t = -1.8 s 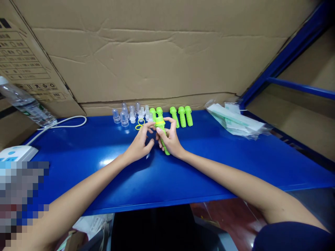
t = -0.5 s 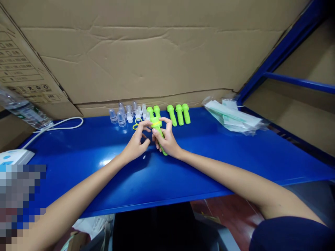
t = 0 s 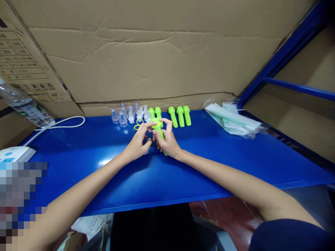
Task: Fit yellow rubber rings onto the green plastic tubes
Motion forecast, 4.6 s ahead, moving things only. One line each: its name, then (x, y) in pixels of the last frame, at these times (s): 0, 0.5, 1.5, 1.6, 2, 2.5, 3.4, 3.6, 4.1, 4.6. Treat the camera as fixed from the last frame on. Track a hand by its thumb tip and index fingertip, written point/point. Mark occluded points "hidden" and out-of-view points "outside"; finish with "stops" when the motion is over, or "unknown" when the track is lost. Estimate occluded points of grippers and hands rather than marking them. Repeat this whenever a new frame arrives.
right hand: (152, 131)/(158, 122) (155, 128)/(153, 128) (153, 130)/(152, 125) (153, 129)/(153, 125) (153, 128)/(158, 125) (156, 126)/(153, 122) (158, 124)/(154, 126) (158, 124)/(155, 127) (159, 127)/(161, 121) (158, 128)/(159, 124)

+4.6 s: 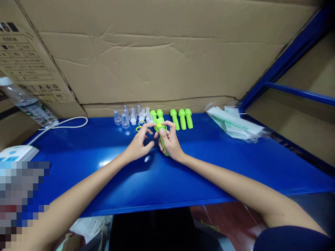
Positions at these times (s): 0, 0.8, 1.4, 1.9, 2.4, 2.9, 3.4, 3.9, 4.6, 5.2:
green plastic tube: (163, 137) (161, 138) (157, 138) (147, 131) (148, 134) (155, 122) (169, 118) stops
yellow rubber ring: (160, 125) (159, 127) (152, 126) (143, 121) (145, 123) (155, 109) (169, 111) stops
green plastic tube: (175, 119) (175, 119) (175, 119) (175, 119) (175, 119) (175, 119) (175, 119) (175, 119) (181, 116) (184, 117)
left hand: (152, 143)/(157, 127) (152, 144)/(158, 128) (150, 139)/(157, 121) (144, 134)/(148, 115) (143, 136)/(148, 114) (145, 136)/(145, 114) (146, 136)/(151, 124) (145, 136)/(151, 127) (141, 135)/(146, 128) (141, 136)/(144, 133)
right hand: (160, 130)/(161, 126) (153, 134)/(160, 127) (152, 136)/(152, 124) (148, 144)/(150, 130) (147, 151)/(143, 140) (152, 139)/(149, 127) (165, 127)/(164, 119) (166, 129)/(165, 122) (173, 122)/(173, 118) (177, 121)/(179, 126)

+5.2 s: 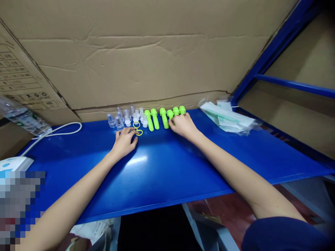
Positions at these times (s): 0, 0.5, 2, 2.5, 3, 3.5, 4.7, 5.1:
green plastic tube: (172, 118) (167, 123) (126, 137) (130, 139) (133, 139) (135, 142) (126, 156) (128, 154)
yellow rubber ring: (139, 132) (138, 134) (132, 130) (132, 130) (134, 129) (135, 131) (148, 122) (149, 121)
left hand: (137, 137)/(139, 135) (136, 134)/(137, 135) (130, 123)/(132, 124) (130, 121)/(137, 122) (138, 126)/(136, 119) (135, 128)/(138, 120) (154, 144)/(152, 122) (153, 142)/(146, 119)
right hand: (170, 120)/(174, 124) (169, 126)/(170, 120) (151, 136)/(145, 129) (151, 138)/(146, 129) (150, 141)/(145, 129) (148, 142)/(144, 131) (148, 138)/(150, 118) (148, 134)/(152, 121)

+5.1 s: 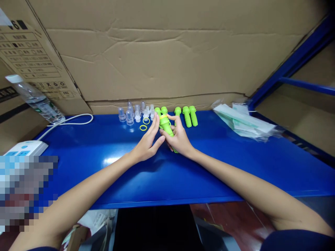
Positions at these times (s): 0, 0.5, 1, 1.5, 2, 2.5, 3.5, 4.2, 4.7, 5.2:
green plastic tube: (170, 133) (169, 133) (170, 133) (171, 131) (170, 131) (169, 133) (172, 139) (171, 142) stops
yellow rubber ring: (163, 116) (164, 117) (165, 118) (167, 118) (166, 117) (162, 122) (166, 126) (162, 131) (160, 133) (161, 134)
left hand: (165, 138)/(160, 114) (165, 138)/(161, 115) (166, 140)/(165, 118) (167, 141)/(168, 122) (164, 137)/(165, 118) (163, 134)/(160, 123) (163, 134)/(161, 127) (159, 131)/(158, 132) (161, 134)/(155, 137) (157, 133)/(156, 137)
right hand: (160, 129)/(164, 117) (161, 130)/(165, 114) (160, 129)/(167, 121) (161, 128)/(169, 121) (162, 129)/(166, 115) (161, 133)/(164, 122) (160, 133)/(166, 122) (159, 141)/(160, 124) (159, 144)/(156, 138) (161, 143)/(157, 133)

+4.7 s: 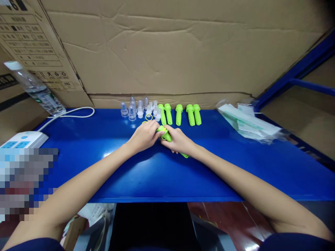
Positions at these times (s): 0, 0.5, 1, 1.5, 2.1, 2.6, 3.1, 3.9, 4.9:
green plastic tube: (172, 141) (172, 140) (171, 140) (172, 141) (170, 142) (170, 143) (171, 141) (168, 140) (165, 136)
yellow rubber ring: (163, 130) (164, 131) (164, 131) (164, 131) (162, 131) (162, 131) (162, 130) (164, 125) (165, 121)
left hand: (164, 131)/(158, 134) (160, 130)/(158, 134) (162, 129)/(159, 135) (162, 132)/(157, 132) (155, 130)/(153, 132) (157, 130)/(155, 132) (158, 131)/(156, 132) (160, 127)/(159, 127) (161, 127)/(163, 122)
right hand: (162, 141)/(159, 135) (163, 140)/(159, 130) (163, 139)/(160, 127) (160, 138)/(162, 125) (163, 139)/(159, 127) (161, 137)/(158, 128) (162, 136)/(159, 126) (161, 130)/(167, 125) (161, 134)/(169, 123)

